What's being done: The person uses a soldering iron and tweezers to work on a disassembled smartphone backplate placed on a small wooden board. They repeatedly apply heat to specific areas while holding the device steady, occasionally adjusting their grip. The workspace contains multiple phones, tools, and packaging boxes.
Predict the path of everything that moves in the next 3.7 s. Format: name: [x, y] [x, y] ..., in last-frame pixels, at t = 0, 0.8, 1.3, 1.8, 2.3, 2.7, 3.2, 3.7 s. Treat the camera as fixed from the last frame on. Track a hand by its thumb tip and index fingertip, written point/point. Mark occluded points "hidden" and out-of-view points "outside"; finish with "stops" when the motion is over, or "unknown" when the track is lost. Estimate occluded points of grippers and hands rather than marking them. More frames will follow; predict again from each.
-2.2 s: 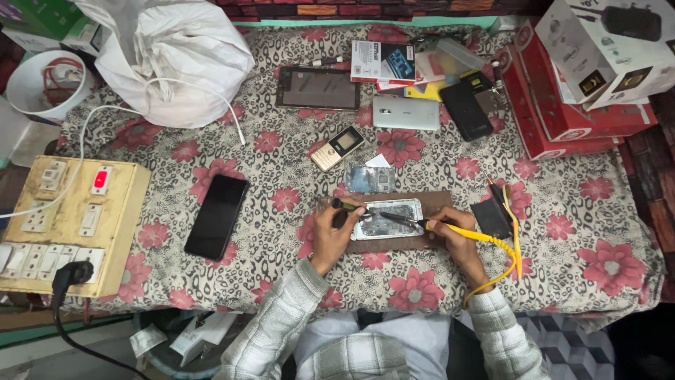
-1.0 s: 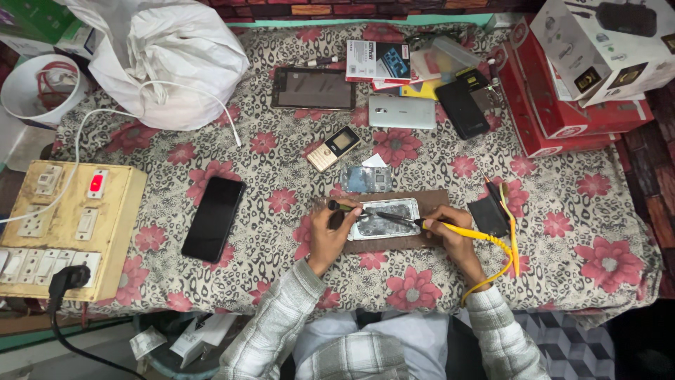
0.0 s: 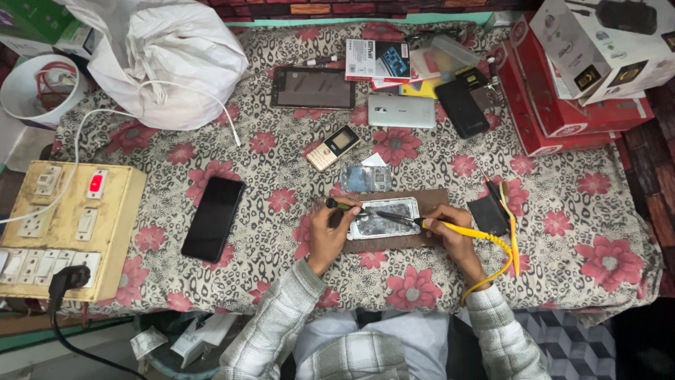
yellow soldering iron: [436, 225] [436, 224] [437, 223] [437, 224] [442, 219] [440, 221] [449, 234] [452, 235]
right hand: [431, 221]/[429, 225] [431, 221]/[429, 226] [432, 221]/[429, 224] [431, 221]/[430, 225] [435, 218]/[432, 213] [431, 227]/[432, 212] [443, 231]/[443, 233] [449, 231]/[444, 232]

